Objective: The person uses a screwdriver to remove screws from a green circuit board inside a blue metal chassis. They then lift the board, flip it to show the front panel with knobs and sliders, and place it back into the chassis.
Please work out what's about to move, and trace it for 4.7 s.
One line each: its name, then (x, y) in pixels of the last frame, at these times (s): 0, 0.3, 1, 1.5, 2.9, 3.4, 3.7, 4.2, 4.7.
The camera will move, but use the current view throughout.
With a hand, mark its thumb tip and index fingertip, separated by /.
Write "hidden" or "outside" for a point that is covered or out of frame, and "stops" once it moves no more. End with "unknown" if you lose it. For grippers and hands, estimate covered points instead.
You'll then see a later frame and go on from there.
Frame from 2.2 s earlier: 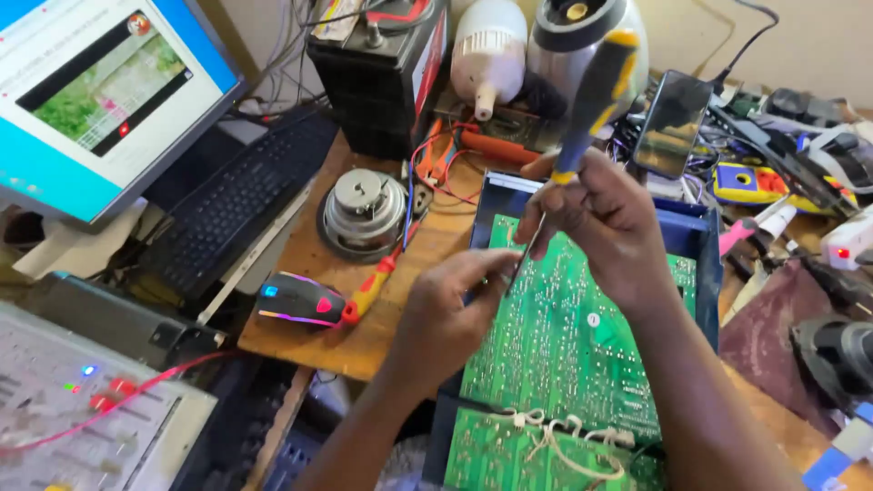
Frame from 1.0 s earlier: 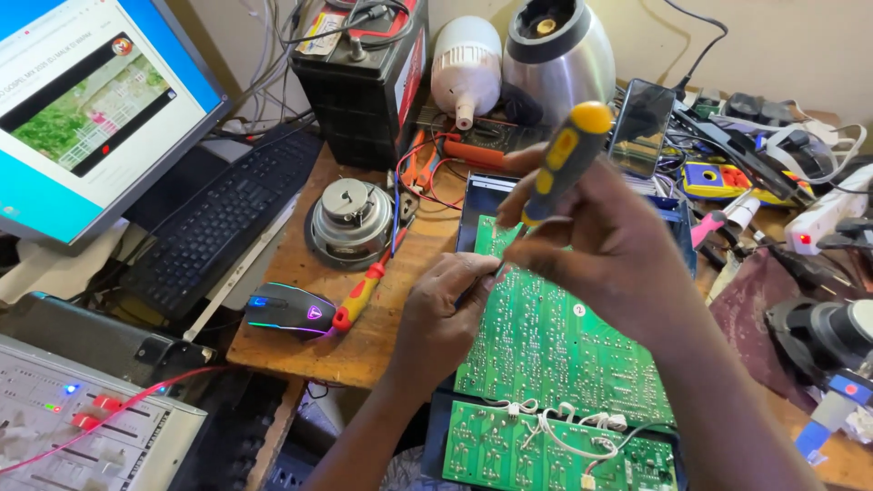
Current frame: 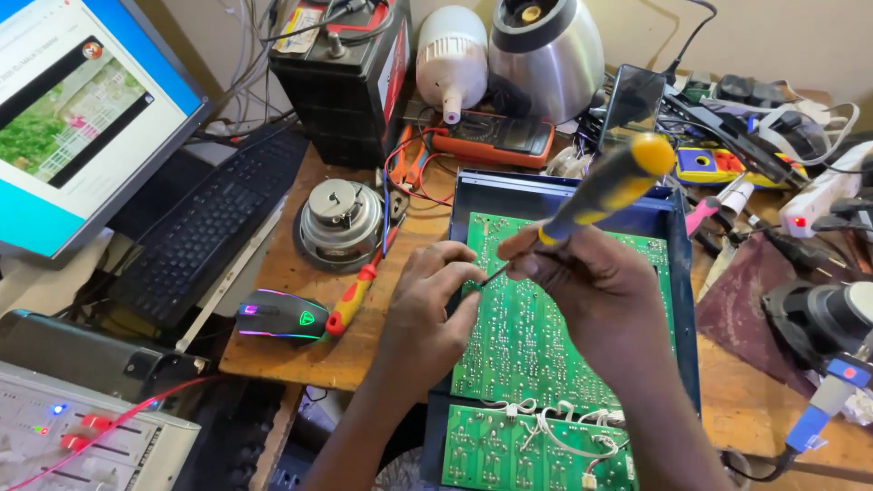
grey and yellow screwdriver: (584, 209) (561, 200) (575, 201) (633, 203) (701, 194) (696, 213) (677, 222) (657, 234) (639, 210)
left hand: (477, 294)/(482, 282) (475, 293)/(482, 282) (483, 287)/(489, 278) (487, 277)/(482, 281) (331, 212)/(345, 196) (553, 292)/(569, 280) (553, 290)/(562, 285) (562, 299)/(566, 291) (523, 303)/(535, 296)
right hand: (516, 262)/(510, 253) (506, 266)/(502, 246) (514, 271)/(512, 241) (565, 246)/(545, 234) (626, 238)/(624, 230) (621, 255)/(619, 246) (596, 267)/(606, 249) (594, 273)/(584, 282) (574, 284)/(575, 253)

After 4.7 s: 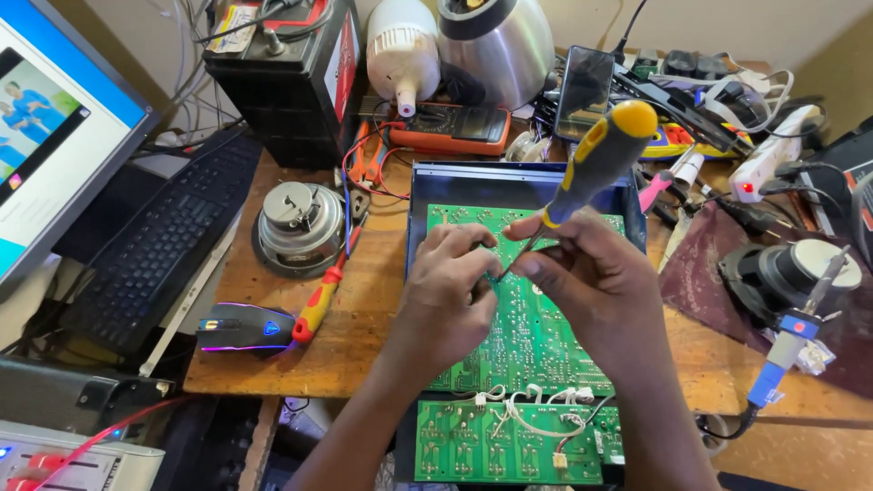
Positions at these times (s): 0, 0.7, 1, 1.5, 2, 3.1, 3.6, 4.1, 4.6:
grey and yellow screwdriver: (578, 185) (610, 197) (607, 185) (685, 205) (816, 183) (746, 110) (746, 102) (741, 91) (729, 98)
left hand: (481, 288)/(491, 280) (498, 286)/(499, 277) (498, 285)/(497, 279) (502, 278)/(497, 284) (292, 216)/(301, 204) (603, 217)/(616, 215) (626, 212)/(633, 207) (621, 215)/(618, 217) (606, 216)/(610, 218)
right hand: (522, 265)/(522, 234) (548, 247)/(534, 229) (548, 246)/(526, 223) (597, 249)/(582, 227) (755, 204)/(738, 195) (679, 150)/(701, 153) (685, 147)/(731, 107) (764, 94)/(728, 74) (677, 154)/(668, 151)

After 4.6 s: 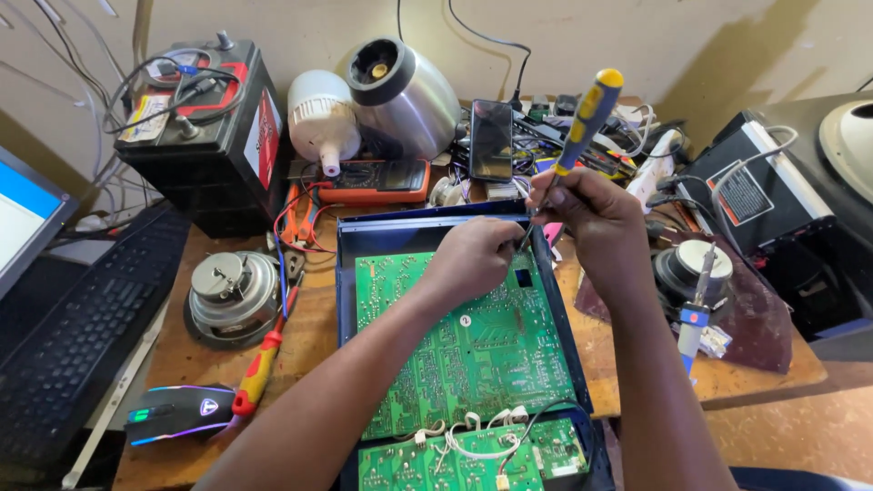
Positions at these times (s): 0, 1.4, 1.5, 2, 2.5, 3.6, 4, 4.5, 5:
grey and yellow screwdriver: (574, 143) (717, 230) (723, 233) (671, 266) (656, 291) (697, 267) (675, 251) (655, 245) (671, 270)
left hand: (514, 247)/(518, 248) (501, 240)/(522, 247) (495, 253)/(526, 252) (377, 271)/(386, 264) (212, 274)/(197, 256) (560, 324)/(582, 320) (570, 328)/(571, 329) (580, 331)/(560, 333) (539, 338)/(557, 336)
right hand: (547, 190)/(540, 189) (639, 261)/(629, 247) (647, 260)/(637, 248) (642, 276)/(639, 265) (647, 296)/(631, 285) (628, 300)/(617, 288) (592, 295)/(600, 285) (595, 295)/(578, 277) (588, 305)/(598, 293)

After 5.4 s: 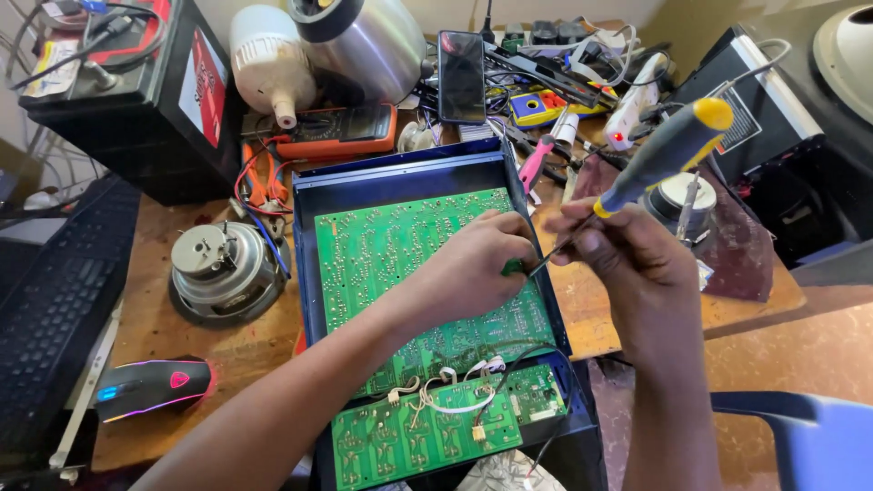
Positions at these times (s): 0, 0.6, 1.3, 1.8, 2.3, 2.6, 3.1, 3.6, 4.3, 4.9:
grey and yellow screwdriver: (638, 177) (710, 182) (706, 247) (699, 321) (674, 303) (694, 298) (685, 278) (689, 270) (688, 243) (596, 230)
left hand: (517, 279)/(536, 276) (465, 240)/(465, 244) (203, 256)/(211, 251) (338, 276)/(346, 265) (373, 302)/(383, 291) (375, 303)/(385, 291) (394, 339)/(400, 327) (390, 339)/(398, 329) (437, 356)/(450, 322) (186, 259)/(190, 262)
right hand: (581, 235)/(573, 217) (640, 243)/(628, 225) (637, 286)/(627, 276) (628, 341)/(622, 323) (635, 314)/(633, 300) (620, 335)/(626, 307) (584, 339)/(594, 313) (600, 334)/(600, 304) (625, 288)/(607, 256) (573, 265)/(555, 264)

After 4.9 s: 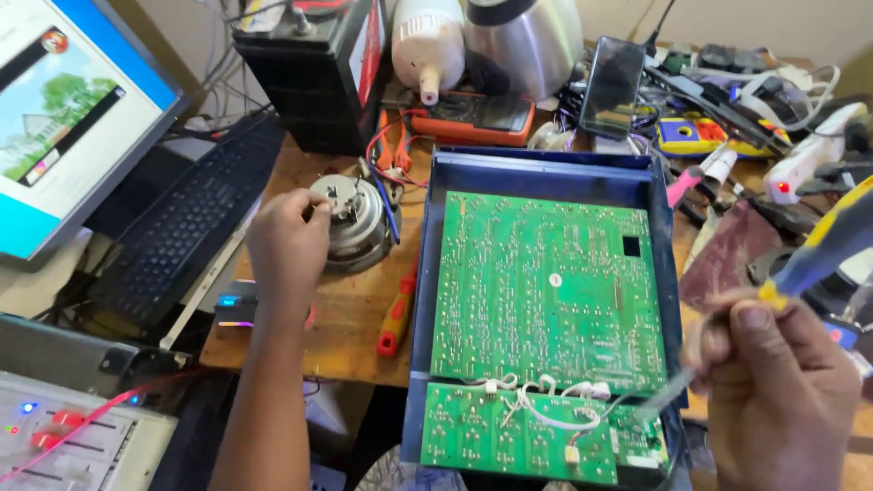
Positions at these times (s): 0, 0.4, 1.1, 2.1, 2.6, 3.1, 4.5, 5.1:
grey and yellow screwdriver: (788, 280) (661, 315) (709, 278) (526, 313) (494, 291) (503, 329) (502, 366) (530, 315)
left hand: (324, 208)/(326, 211) (426, 295)/(435, 281) (418, 320)/(437, 318) (451, 360)/(458, 352) (451, 362)/(465, 354) (418, 378)/(442, 365) (460, 385)/(452, 381) (458, 386)/(456, 369)
right hand: (746, 311)/(717, 305) (671, 360)/(669, 337) (690, 317)/(660, 325) (449, 357)/(446, 339) (465, 341)/(443, 337) (443, 394)/(455, 357) (449, 401)/(450, 375) (484, 365)/(465, 350)

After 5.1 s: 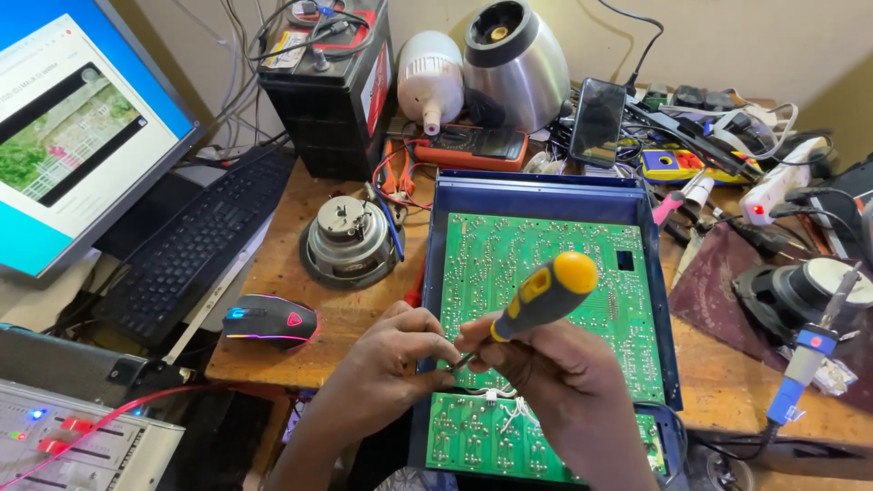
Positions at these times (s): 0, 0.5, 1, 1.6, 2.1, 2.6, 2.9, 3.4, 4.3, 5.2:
grey and yellow screwdriver: (529, 308) (663, 259) (631, 291) (639, 298) (760, 313) (720, 320) (714, 327) (679, 423) (677, 375) (674, 376)
left hand: (461, 385)/(459, 369) (356, 241)/(360, 235) (445, 290)/(440, 274) (433, 311)/(446, 302) (456, 337)/(458, 314) (514, 367)/(544, 362) (511, 374)/(543, 375) (548, 385)/(563, 377) (530, 379)/(566, 375) (539, 387)/(552, 383)
right hand: (487, 355)/(470, 340) (630, 285)/(609, 292) (651, 331)/(642, 305) (661, 342)/(639, 328) (717, 324)/(673, 340) (632, 329)/(596, 321) (630, 333)/(594, 329) (555, 391)/(577, 390) (603, 399)/(581, 374) (585, 394)/(586, 368)

